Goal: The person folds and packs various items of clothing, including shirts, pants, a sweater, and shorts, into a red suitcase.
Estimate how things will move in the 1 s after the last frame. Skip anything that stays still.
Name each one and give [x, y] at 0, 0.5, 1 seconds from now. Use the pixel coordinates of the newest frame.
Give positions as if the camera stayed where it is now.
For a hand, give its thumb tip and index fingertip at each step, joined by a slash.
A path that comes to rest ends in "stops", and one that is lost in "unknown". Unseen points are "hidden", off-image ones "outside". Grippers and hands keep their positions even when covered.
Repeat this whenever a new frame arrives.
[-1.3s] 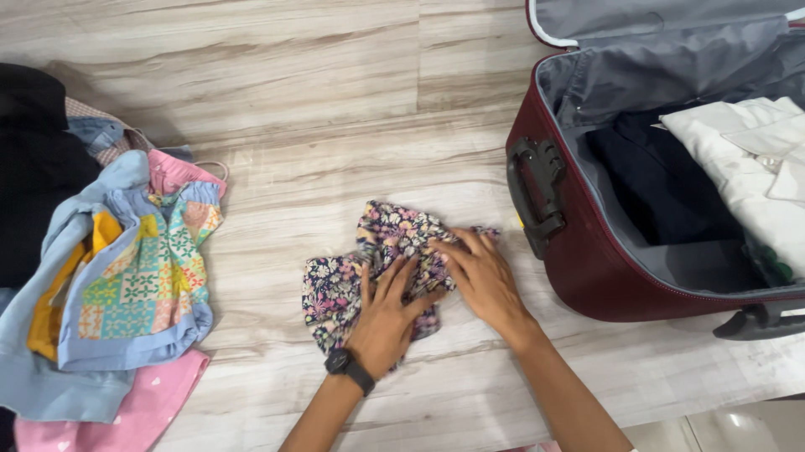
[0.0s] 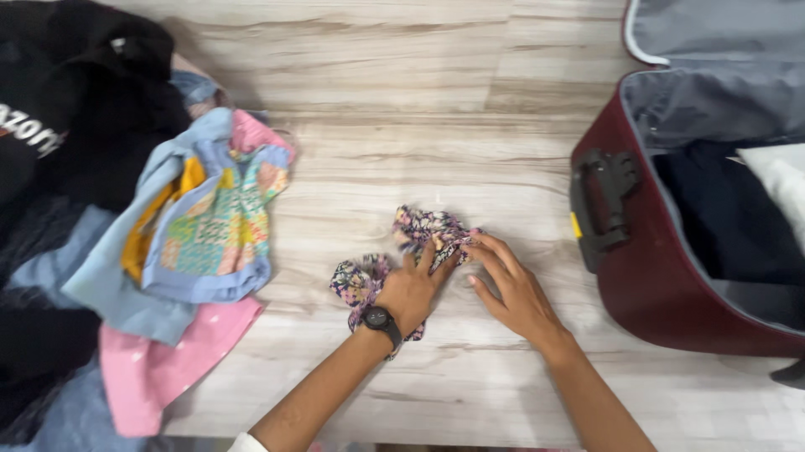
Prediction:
dark floral print garment: [400, 264] [311, 253] [112, 166]
left hand: [428, 284]/[455, 250] [317, 266]/[336, 235] [166, 178]/[167, 134]
right hand: [469, 280]/[466, 248] [364, 290]/[357, 254] [301, 272]/[308, 227]

